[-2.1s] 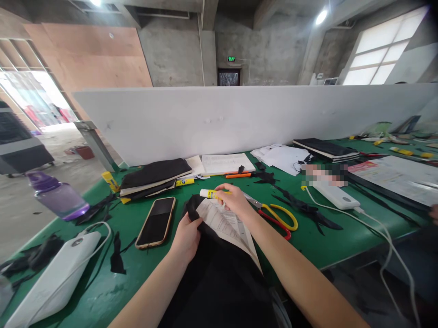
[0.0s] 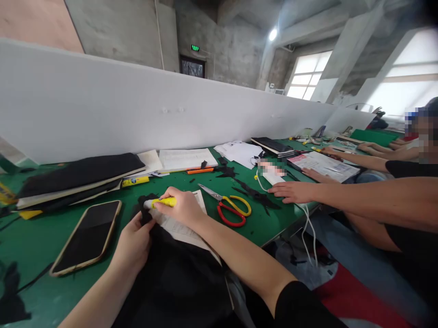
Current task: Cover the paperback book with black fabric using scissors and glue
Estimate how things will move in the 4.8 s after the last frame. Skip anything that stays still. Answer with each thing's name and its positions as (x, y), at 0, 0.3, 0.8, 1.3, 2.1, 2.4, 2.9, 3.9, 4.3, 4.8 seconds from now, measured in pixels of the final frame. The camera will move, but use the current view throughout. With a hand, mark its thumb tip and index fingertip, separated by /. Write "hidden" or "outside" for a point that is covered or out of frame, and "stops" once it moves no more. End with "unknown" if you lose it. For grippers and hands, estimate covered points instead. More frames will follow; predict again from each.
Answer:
yellow and white glue stick: (161, 202) (165, 189) (156, 202) (160, 202) (172, 191) (163, 202) (173, 184) (160, 204) (168, 185) (163, 198)
paperback book with black fabric cover: (179, 264) (176, 271) (172, 274) (174, 268) (178, 262) stops
right hand: (154, 205)/(160, 200) (166, 188)/(169, 188) (153, 206)/(156, 200) (163, 195)/(169, 199) (171, 187)/(178, 193) (157, 203)/(164, 201) (172, 184)/(176, 186) (160, 200)/(168, 202) (167, 187)/(170, 185) (157, 201)/(162, 198)

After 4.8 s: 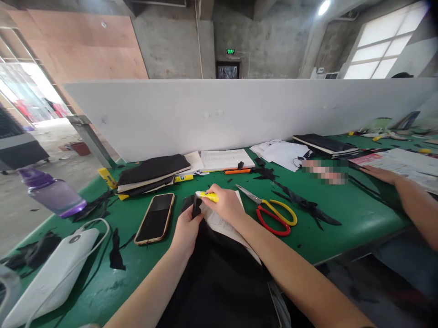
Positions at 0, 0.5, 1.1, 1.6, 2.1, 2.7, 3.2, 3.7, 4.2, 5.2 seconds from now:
yellow and white glue stick: (208, 196) (249, 164) (231, 181) stops
paperback book with black fabric cover: (220, 261) (219, 262) (218, 260) (217, 261) (218, 261) (214, 264) (214, 269) (216, 271) stops
left hand: (207, 213)/(205, 202) (205, 211)/(201, 202) (203, 212)/(200, 204) (192, 206)/(189, 201) (195, 216)/(196, 206) (191, 217)/(187, 207) (189, 220)/(184, 214) (189, 215)/(186, 208) (184, 223)/(181, 204) (186, 224)/(182, 210)
right hand: (203, 198)/(207, 196) (243, 168)/(244, 164) (227, 186)/(233, 180) (213, 225)/(218, 217) (212, 232)/(217, 221) (196, 224)/(197, 215) (192, 251)/(189, 233) (194, 237)/(191, 233) (195, 238)/(192, 239) (194, 239)/(192, 239)

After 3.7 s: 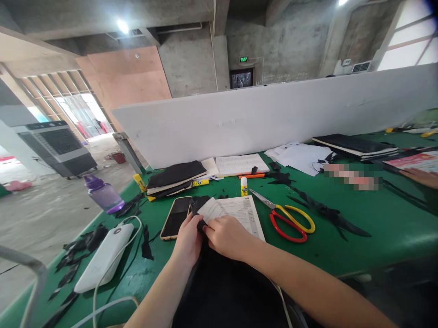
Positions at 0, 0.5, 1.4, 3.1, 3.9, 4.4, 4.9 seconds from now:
left hand: (205, 216)/(203, 209) (200, 222)/(198, 205) (203, 223)/(199, 211) (196, 219)/(200, 218) (201, 219)/(200, 212) (206, 215)/(206, 206) (213, 218)/(212, 213)
right hand: (209, 235)/(206, 231) (210, 236)/(208, 237) (209, 237)/(208, 237) (201, 240)/(195, 234) (205, 228)/(200, 223) (241, 186)/(247, 177) (241, 175)/(246, 164)

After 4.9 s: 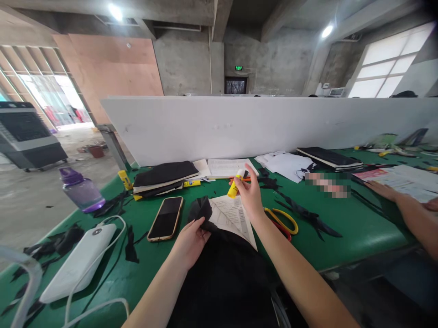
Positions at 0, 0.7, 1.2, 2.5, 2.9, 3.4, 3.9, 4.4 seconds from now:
yellow and white glue stick: (236, 183) (212, 207) (209, 214) (205, 207) (205, 206) (199, 216) (204, 209) (200, 212)
right hand: (237, 178)/(241, 168) (204, 208)/(200, 210) (200, 218)/(200, 221) (200, 219)/(193, 220) (201, 216)/(190, 210) (196, 225)/(189, 220) (201, 219)/(193, 209) (199, 220)/(203, 214)

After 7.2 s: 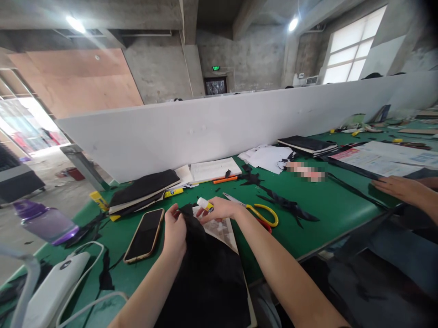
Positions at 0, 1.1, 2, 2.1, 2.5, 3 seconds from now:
yellow and white glue stick: (206, 205) (203, 208) (196, 210) (196, 209) (199, 207) (214, 190)
left hand: (186, 214)/(178, 206) (194, 228)/(188, 231) (178, 219)/(180, 231) (180, 219)/(182, 229) (181, 225)/(184, 220) (187, 213)/(189, 209)
right hand: (202, 223)/(202, 218) (199, 227)/(195, 222) (189, 228)/(192, 223) (189, 227)/(191, 223) (190, 215)/(196, 213) (208, 195)/(210, 195)

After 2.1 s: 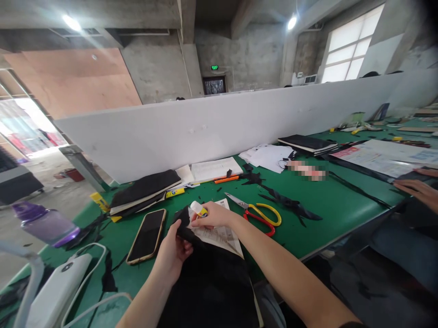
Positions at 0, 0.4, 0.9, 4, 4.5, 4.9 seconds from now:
yellow and white glue stick: (200, 210) (203, 207) (217, 190) (258, 227) outside outside
paperback book with black fabric cover: (210, 267) (211, 265) (212, 262) (189, 285) (194, 284) (198, 247)
left hand: (183, 220)/(186, 230) (185, 226)/(188, 221) (190, 214)/(192, 210) outside outside (190, 306)/(208, 284)
right hand: (193, 228)/(195, 223) (194, 216)/(200, 214) (211, 195)/(213, 196) (248, 226)/(250, 223) (326, 317)/(321, 297) (313, 317)/(308, 300)

